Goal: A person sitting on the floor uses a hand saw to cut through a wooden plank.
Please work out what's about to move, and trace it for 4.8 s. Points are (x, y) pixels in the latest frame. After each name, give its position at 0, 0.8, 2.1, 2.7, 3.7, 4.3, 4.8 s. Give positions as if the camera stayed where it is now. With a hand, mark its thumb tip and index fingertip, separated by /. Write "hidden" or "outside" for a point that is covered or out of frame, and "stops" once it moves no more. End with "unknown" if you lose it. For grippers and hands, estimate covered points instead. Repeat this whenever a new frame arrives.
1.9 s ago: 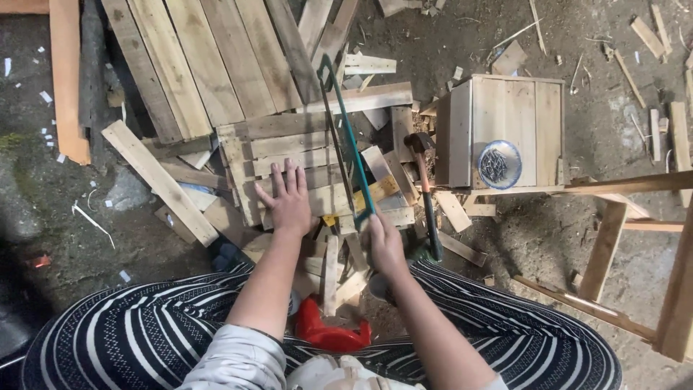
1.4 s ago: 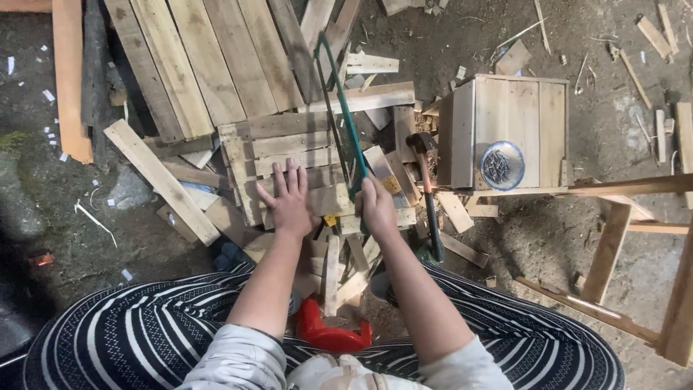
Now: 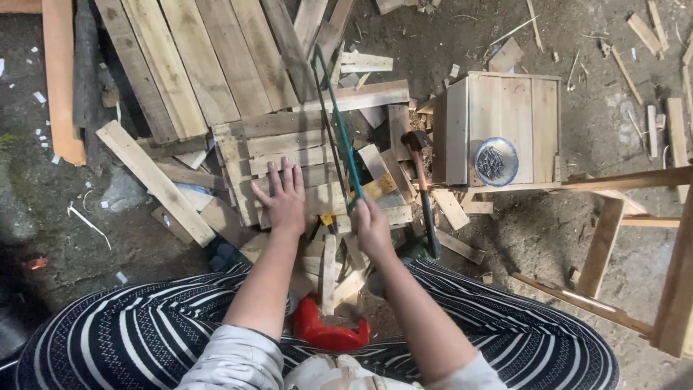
green-framed hacksaw: (340, 136) (340, 145) (341, 162) (342, 153) (340, 145) (344, 147) (343, 150)
left hand: (302, 215)/(295, 168) (302, 210)/(295, 169) (313, 213)/(295, 167) (310, 215)/(294, 168) (302, 199)/(295, 170) (304, 195)/(296, 167) (297, 195)/(296, 169)
right hand: (357, 202)/(354, 192) (360, 210)/(355, 196) (360, 240)/(358, 224) (361, 220)/(354, 210) (361, 211)/(347, 204) (365, 212)/(358, 200) (371, 201)/(354, 204)

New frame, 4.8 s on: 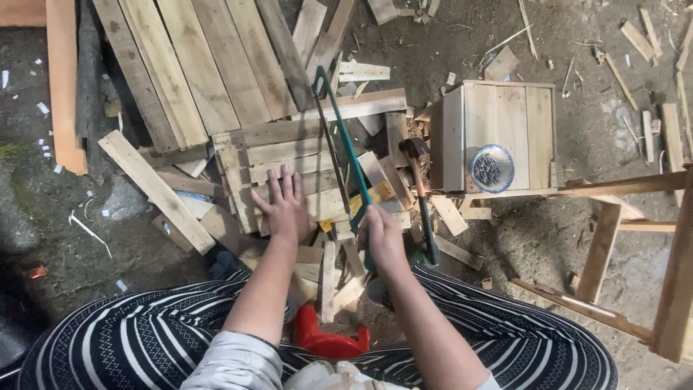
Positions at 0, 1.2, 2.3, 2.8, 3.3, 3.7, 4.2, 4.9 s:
green-framed hacksaw: (344, 157) (344, 163) (343, 156) (342, 138) (345, 150) (341, 133) (348, 172) (340, 115)
left hand: (299, 201)/(297, 175) (311, 221)/(297, 176) (308, 213)/(297, 176) (304, 222)/(298, 176) (301, 214)/(298, 177) (313, 225)/(298, 178) stops
right hand: (373, 208)/(356, 211) (366, 228)/(353, 228) (369, 225)/(363, 213) (362, 201)/(358, 189) (370, 210)/(359, 207) (359, 193)/(357, 184) (374, 241)/(360, 235) (357, 168)/(352, 162)

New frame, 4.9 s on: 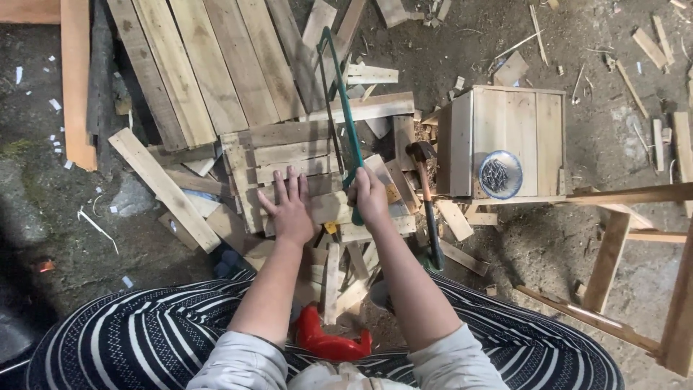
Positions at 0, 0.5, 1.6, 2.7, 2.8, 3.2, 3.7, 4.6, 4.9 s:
green-framed hacksaw: (345, 117) (338, 127) (353, 174) (357, 117) (357, 131) (351, 158) (350, 178) (348, 175) (358, 179)
left hand: (317, 223)/(301, 177) (308, 224)/(302, 177) (298, 214)/(298, 177) (317, 225)/(299, 177) (317, 225)/(299, 177) (312, 220)/(299, 177) (315, 221)/(299, 176) stops
right hand: (361, 170)/(356, 164) (350, 197)/(351, 181) (379, 246)/(371, 232) (376, 184)/(368, 173) (379, 197)/(372, 184) (376, 230)/(370, 216) (373, 255)/(375, 230) (373, 242)/(369, 219) (387, 239)/(382, 220)

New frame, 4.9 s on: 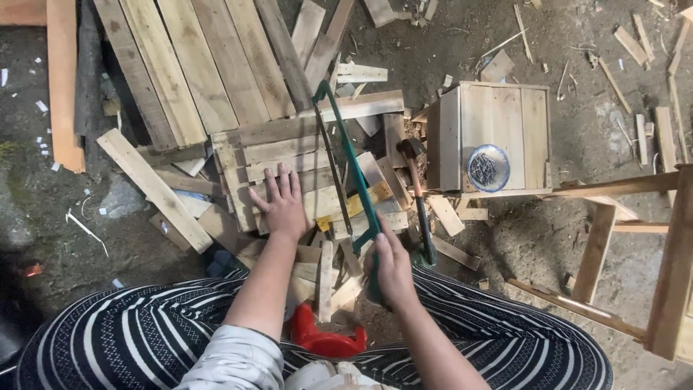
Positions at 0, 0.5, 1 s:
green-framed hacksaw: (350, 173) (342, 175) (333, 138)
right hand: (380, 232)/(375, 214) (363, 241)/(362, 214) (355, 195)/(351, 173)

